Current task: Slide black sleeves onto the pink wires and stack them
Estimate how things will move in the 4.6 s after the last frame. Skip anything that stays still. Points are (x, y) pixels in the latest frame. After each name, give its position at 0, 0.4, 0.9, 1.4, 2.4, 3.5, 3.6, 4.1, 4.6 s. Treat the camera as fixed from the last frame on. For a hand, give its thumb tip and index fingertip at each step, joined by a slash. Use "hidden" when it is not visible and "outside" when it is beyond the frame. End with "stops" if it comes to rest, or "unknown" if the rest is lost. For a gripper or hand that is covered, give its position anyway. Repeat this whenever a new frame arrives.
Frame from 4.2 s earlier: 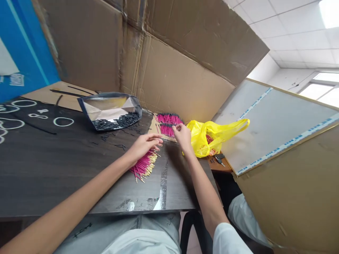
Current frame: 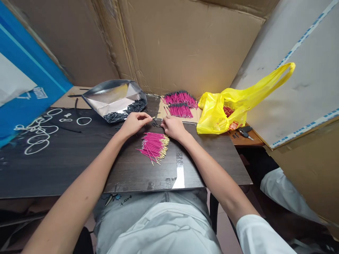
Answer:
left hand: (153, 120)/(152, 122) (155, 124)/(153, 126) (157, 126)/(155, 128) (157, 125)/(155, 128) (156, 125)/(154, 127) (157, 127)/(156, 129) stops

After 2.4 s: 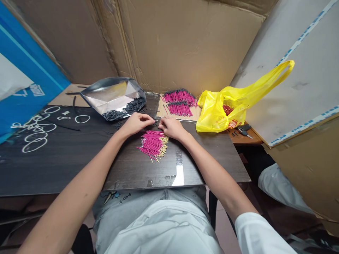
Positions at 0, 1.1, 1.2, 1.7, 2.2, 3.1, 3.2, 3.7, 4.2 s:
small black sleeve: hidden hidden hidden (157, 123) (157, 122) (154, 109) (153, 110) hidden hidden
left hand: (155, 123)/(153, 125) (157, 125)/(155, 127) (157, 125)/(155, 127) (157, 125)/(155, 129) (157, 124)/(155, 128) (156, 113)/(157, 112) (156, 113)/(157, 112) (150, 109)/(155, 106) (153, 112)/(156, 113)
right hand: (160, 126)/(160, 127) (159, 123)/(159, 124) (158, 123)/(159, 124) (157, 122)/(159, 124) (157, 122)/(158, 122) (151, 119)/(152, 121) (151, 119)/(151, 120) (169, 113)/(170, 115) (186, 109)/(185, 110)

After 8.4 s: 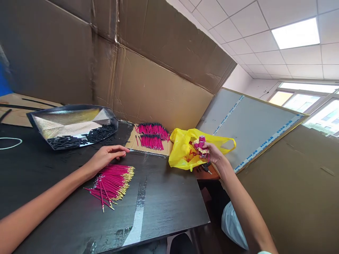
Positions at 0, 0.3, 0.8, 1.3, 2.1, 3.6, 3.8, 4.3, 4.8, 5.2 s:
banded bundle of pink wires: (201, 146) (198, 147) (111, 145) (104, 145) (111, 150) (114, 149) (112, 150) (107, 148) (105, 146) (103, 147)
second bundle of pink wires: (203, 151) (199, 156) (108, 156) (110, 157) (112, 160) (114, 160) (113, 160) (109, 158) stops
left hand: (129, 153)/(129, 153) (128, 151)/(131, 151) (106, 136)/(122, 141) (107, 138)/(113, 140) (114, 143)/(123, 147) (119, 156)/(122, 151) (119, 154)/(124, 147) (111, 142)/(116, 143) (109, 140)/(117, 142) (111, 150)/(111, 145)
right hand: (202, 150)/(198, 147) (200, 152)/(194, 147) (103, 148)/(104, 150) (106, 140)/(106, 148) (114, 155)/(121, 156) (130, 146)/(125, 143) (131, 139)/(128, 138) (124, 143)/(115, 143) (123, 140)/(119, 138) (118, 143)/(113, 137)

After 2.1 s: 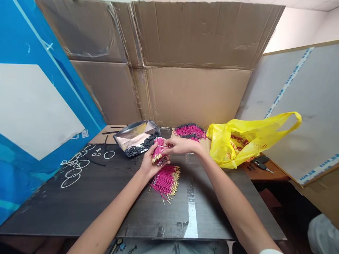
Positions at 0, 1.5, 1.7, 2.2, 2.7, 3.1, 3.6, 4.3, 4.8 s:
banded bundle of pink wires: (158, 150) (160, 149) (160, 150) (156, 148) (154, 148) (153, 148) (146, 147) (150, 147) (151, 148)
second bundle of pink wires: (162, 158) (163, 157) (162, 158) (159, 156) (157, 155) (157, 156) (150, 152) (153, 154) (155, 155)
single pink wire: hidden hidden hidden hidden hidden hidden (152, 186) (148, 199) (148, 199)
left hand: (160, 144)/(166, 146) (165, 154)/(166, 150) (165, 153)/(167, 147) (158, 144)/(160, 144) (156, 142)/(161, 143) (159, 150)/(158, 146) (151, 148)/(150, 145) (156, 147)/(156, 144) (158, 145)/(157, 144)
right hand: (162, 154)/(166, 154) (171, 145)/(167, 143) (171, 139)/(168, 138) (165, 143)/(159, 144) (165, 141)/(161, 140) (162, 143)/(157, 139) (156, 181)/(151, 186) (162, 145)/(159, 147) (160, 147)/(154, 148)

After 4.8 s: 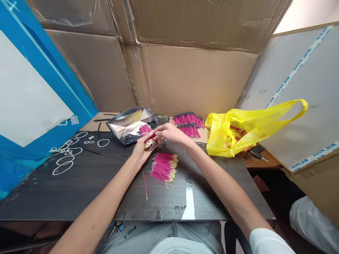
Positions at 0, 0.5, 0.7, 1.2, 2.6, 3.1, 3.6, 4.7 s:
banded bundle of pink wires: (147, 136) (154, 133) (158, 133) (159, 139) (171, 127) (171, 121) (162, 132) (163, 146)
second bundle of pink wires: (151, 143) (152, 133) (153, 131) (154, 141) (143, 135) (152, 139) (150, 136) (144, 135)
left hand: (154, 133)/(154, 132) (160, 141)/(152, 128) (162, 146)/(154, 124) (157, 138)/(154, 123) (148, 134)/(148, 130) (156, 138)/(162, 131) (153, 135)/(156, 128) (148, 133)/(150, 127)
right hand: (156, 135)/(150, 136) (143, 141)/(145, 138) (145, 135)/(145, 135) (152, 131)/(149, 134) (158, 124)/(158, 125) (164, 130)/(159, 124) (158, 137)/(162, 140) (164, 159)/(168, 157)

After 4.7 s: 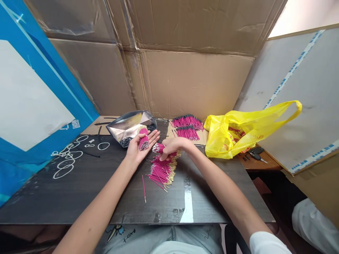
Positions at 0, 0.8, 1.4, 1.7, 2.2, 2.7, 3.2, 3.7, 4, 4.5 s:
banded bundle of pink wires: (162, 149) (162, 148) (162, 145) (162, 139) (159, 143) (156, 141) (163, 138) (162, 147) (160, 129) (157, 116)
second bundle of pink wires: (144, 138) (144, 139) (144, 139) (150, 140) (154, 145) (153, 143) (158, 141) (159, 148) (165, 136) hidden
left hand: (147, 137)/(150, 130) (147, 137)/(149, 131) (147, 137)/(149, 132) (151, 136)/(155, 135) (157, 138)/(165, 140) (156, 136)/(162, 137) (163, 149)/(160, 131) (157, 146)/(164, 132) (147, 138)/(146, 122) (138, 139)/(144, 131)
right hand: (163, 162)/(167, 160) (151, 164)/(158, 160) (149, 158)/(163, 158) (161, 154)/(164, 148) (158, 146)/(161, 138) (154, 138)/(156, 124) (160, 120)/(159, 132) (150, 147)/(156, 149) (158, 130)/(162, 134) (157, 121)/(161, 114)

